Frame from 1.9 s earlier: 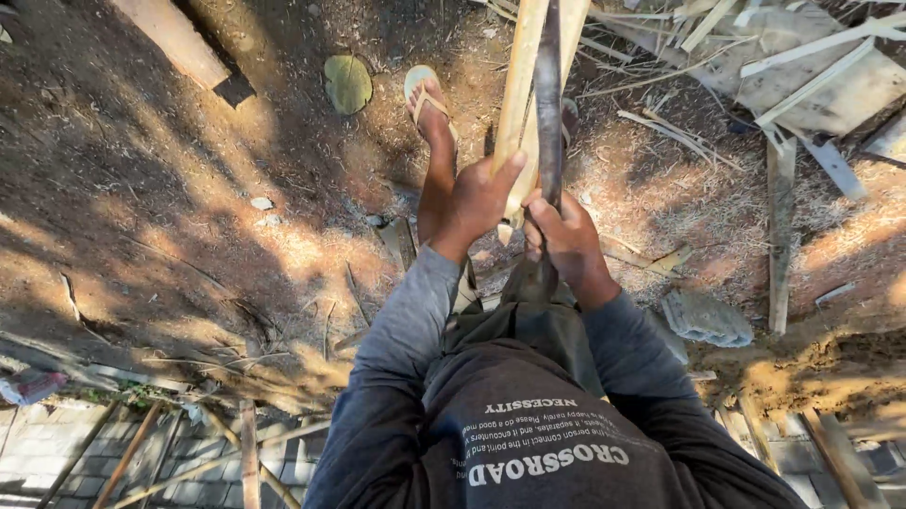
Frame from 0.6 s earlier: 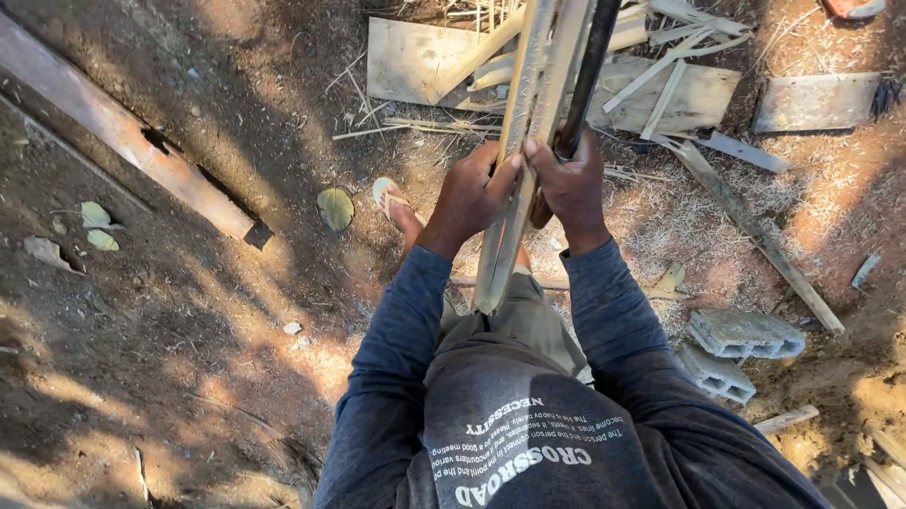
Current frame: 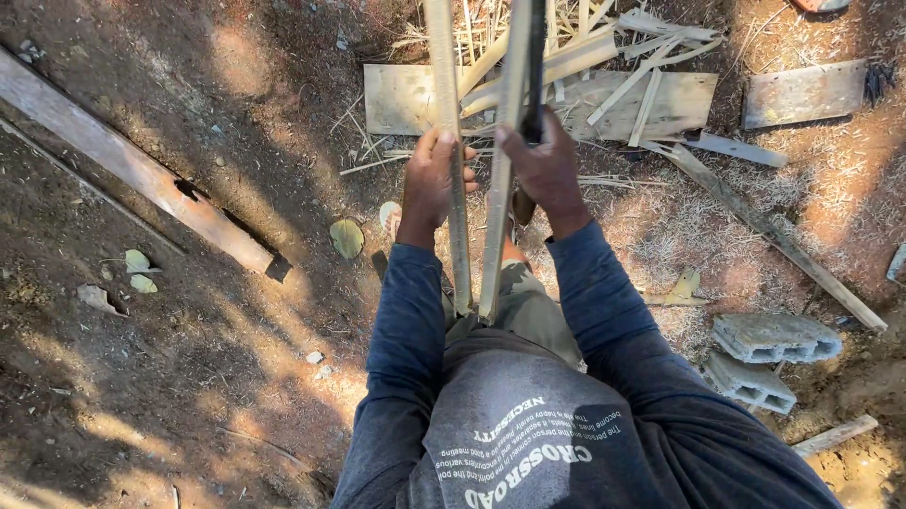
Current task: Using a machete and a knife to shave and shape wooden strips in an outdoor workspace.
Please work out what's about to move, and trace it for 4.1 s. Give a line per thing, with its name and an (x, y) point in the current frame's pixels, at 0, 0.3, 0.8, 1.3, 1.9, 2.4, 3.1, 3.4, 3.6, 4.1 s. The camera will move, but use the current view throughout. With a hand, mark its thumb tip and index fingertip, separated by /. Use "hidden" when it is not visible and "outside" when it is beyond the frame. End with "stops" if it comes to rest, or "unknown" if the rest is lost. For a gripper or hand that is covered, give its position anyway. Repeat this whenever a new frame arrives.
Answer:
machete with wooden handle: (535, 71) (429, 57) (532, 121) (508, 155) (516, 146) (545, 52) (460, 36) (437, 48) (421, 49) (418, 45)
narrow pale bamboo strip: (447, 113) (447, 174) (347, 165) (305, 44) (305, 44) (305, 44) (305, 44) hidden hidden hidden
narrow pale bamboo strip: (510, 113) (445, 131) (354, 125) (361, 46) (361, 46) (361, 46) (361, 46) hidden hidden hidden
yellow bamboo section: (559, 64) (559, 64) (559, 64) (521, 40) (484, 16) (497, 45) (441, 37) (403, 14) (404, 17) (402, 25)
left hand: (436, 135)/(450, 136) (424, 126)/(448, 122) (311, 53)/(323, 61) (450, 42)/(435, 35) (467, 58)/(461, 57) (467, 86)/(463, 90) (440, 35)/(436, 1) (407, 34)/(396, 5) (406, 32)/(396, 3) (411, 35)/(398, 13)
right hand: (500, 132)/(510, 123) (432, 105)/(441, 94) (537, 188)/(539, 196) (525, 206)/(525, 216) (528, 184)/(524, 191) (526, 75)/(528, 79) (457, 70)/(457, 50) (442, 80)/(439, 59) (427, 76)/(427, 59) (424, 67)/(426, 64)

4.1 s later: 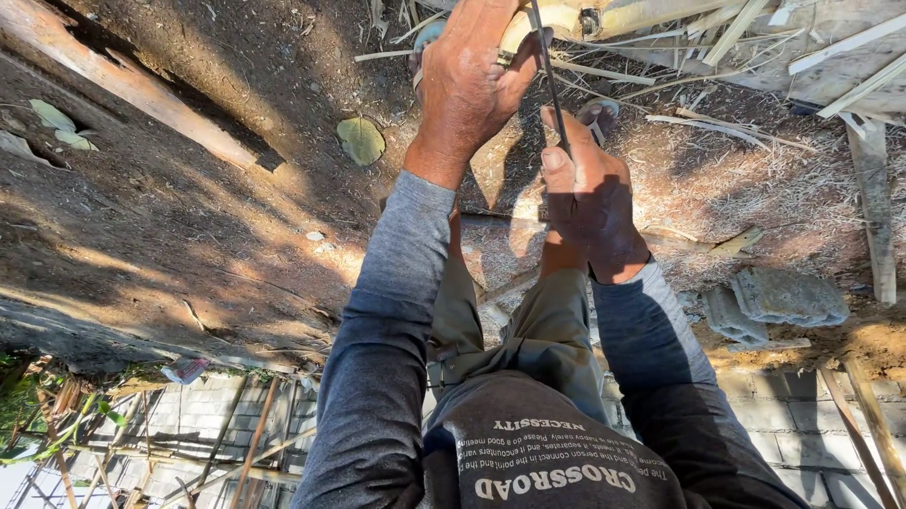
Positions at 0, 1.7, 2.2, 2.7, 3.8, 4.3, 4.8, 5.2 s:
machete with wooden handle: (548, 73) (589, 103) (562, 85) (572, 78) (554, 206) (569, 112) (571, 68) (585, 194)
yellow bamboo section: (529, 25) (568, 41) (558, 82) (524, 42) (521, 153) (522, 79) (523, 111) (525, 143)
right hand: (547, 150)/(550, 110) (599, 172)/(608, 168) (586, 152)/(599, 139) (581, 134)/(602, 141) (555, 253)/(557, 232) (567, 148)/(581, 136) (561, 118)/(576, 115) (582, 275)/(584, 266)

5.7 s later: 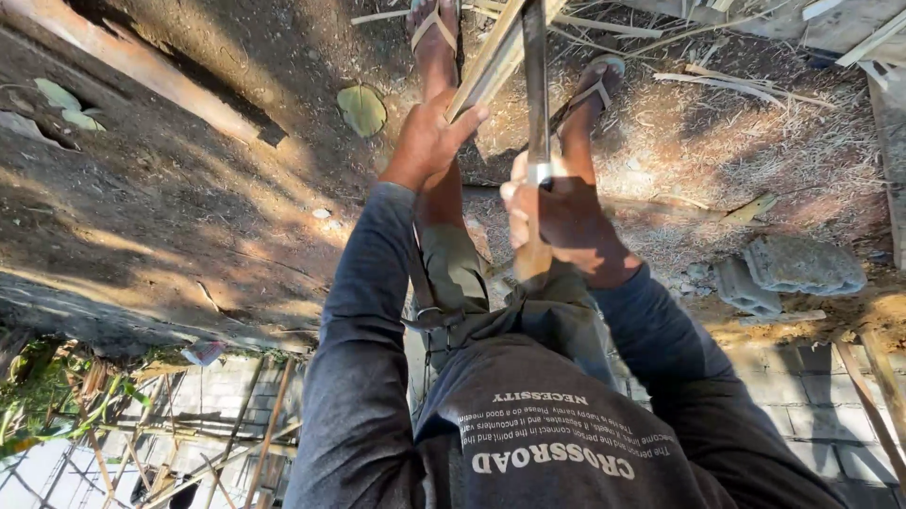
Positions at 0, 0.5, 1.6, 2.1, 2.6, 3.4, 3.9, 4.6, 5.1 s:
machete with wooden handle: (537, 85) (564, 79) outside outside outside (508, 13) (527, 102) (687, 101) (769, 41)
yellow bamboo section: (503, 49) (490, 68) (352, 125) (456, 20) outside outside outside outside outside
green-skinned bamboo section: hidden hidden hidden hidden hidden hidden hidden outside (695, 22)
left hand: (479, 117)/(465, 99) (481, 117)/(471, 95) (404, 49)/(393, 28) (470, 49)/outside outside outside outside outside (612, 104)/(607, 92)
right hand: (510, 190)/(518, 182) (564, 171)/(563, 158) (527, 31)/(546, 16) (557, 29)/(572, 11) (514, 30)/(527, 24) (540, 92)/(543, 86) (580, 225)/(584, 220) (620, 215)/(614, 214) (689, 89)/(673, 96)

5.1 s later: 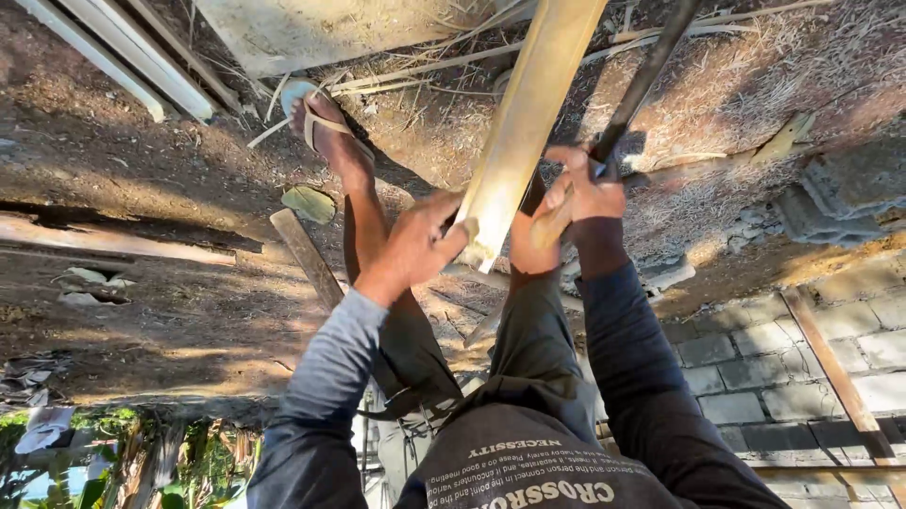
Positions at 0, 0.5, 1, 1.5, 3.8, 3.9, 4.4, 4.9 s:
machete with wooden handle: (644, 78) (539, 83) (461, 128) (329, 203) (357, 177) (355, 157) (380, 112) (354, 131)
green-skinned bamboo section: (535, 106) (477, 143) (268, 205) (286, 174) (349, 159) (359, 150) (372, 168) (241, 221)
left hand: (472, 222)/(474, 198) (419, 237)/(384, 167) (274, 214)/(230, 191) (313, 188)/(240, 173) (251, 115)/(248, 100) (251, 110)/(245, 98) (225, 340)/(182, 230) (210, 293)/(179, 274)
right hand: (571, 155)/(563, 159) (485, 184)/(506, 173) (443, 219)/(456, 216) (390, 285)/(396, 279) (421, 238)/(433, 228) (429, 222)/(442, 206) (434, 154)/(459, 118) (424, 182)/(430, 165)

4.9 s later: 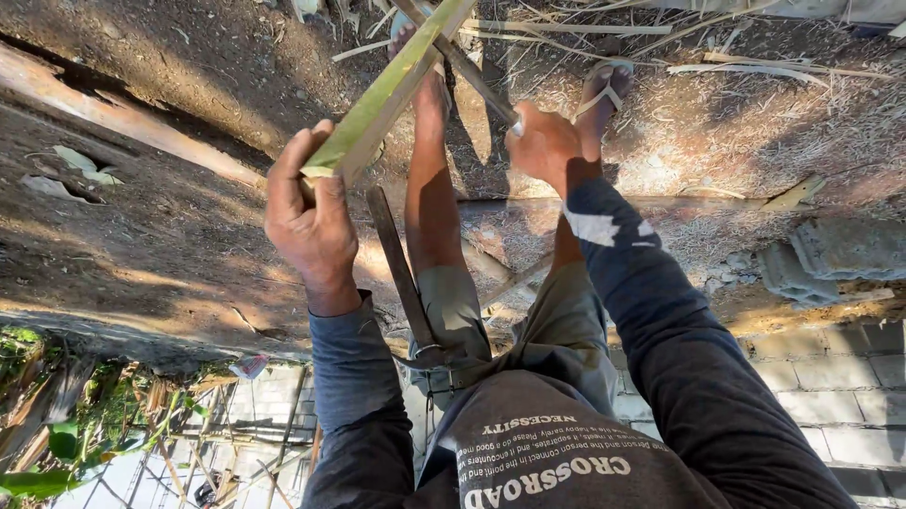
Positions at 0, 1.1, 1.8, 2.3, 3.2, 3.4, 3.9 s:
machete with wooden handle: (460, 59) (569, 73) (527, 102) (461, 100) (433, 134) (478, 87) (456, 169)
green-skinned bamboo section: (389, 92) (388, 66) (393, 59) (405, 57) (392, 89) (401, 78) (467, 97)
left hand: (327, 164)/(303, 131) (364, 81)/(365, 57) (394, 80)/(380, 29) (423, 41)/(416, 48) (412, 76)/(402, 70) (426, 95)/(408, 90) (416, 86)/(421, 80)
right hand: (516, 131)/(523, 117) (567, 134)/(575, 128) (551, 211)/(553, 184) (498, 179)/(502, 158) (478, 221)/(496, 196) (548, 192)/(551, 177) (520, 245)/(532, 228)

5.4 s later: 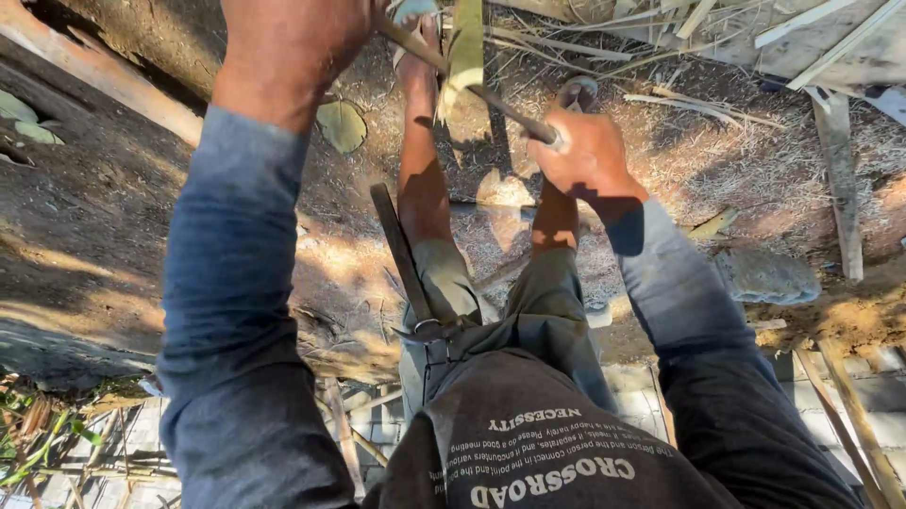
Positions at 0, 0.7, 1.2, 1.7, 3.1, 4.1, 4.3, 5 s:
machete with wooden handle: (460, 78) (513, 73) (514, 45) (567, 78) (529, 169) (683, 345) (830, 397) outside
green-skinned bamboo section: (464, 49) (536, 107) (508, 85) (619, 17) (689, 119) (528, 285) (605, 356) (661, 480)
right hand: (531, 143)/(546, 146) (568, 121)/(585, 110) (550, 99)/(562, 71) (548, 77)/(558, 70) (579, 307)/(577, 288) (583, 430)/(587, 410) (632, 427)/(634, 411) outside/(749, 475)

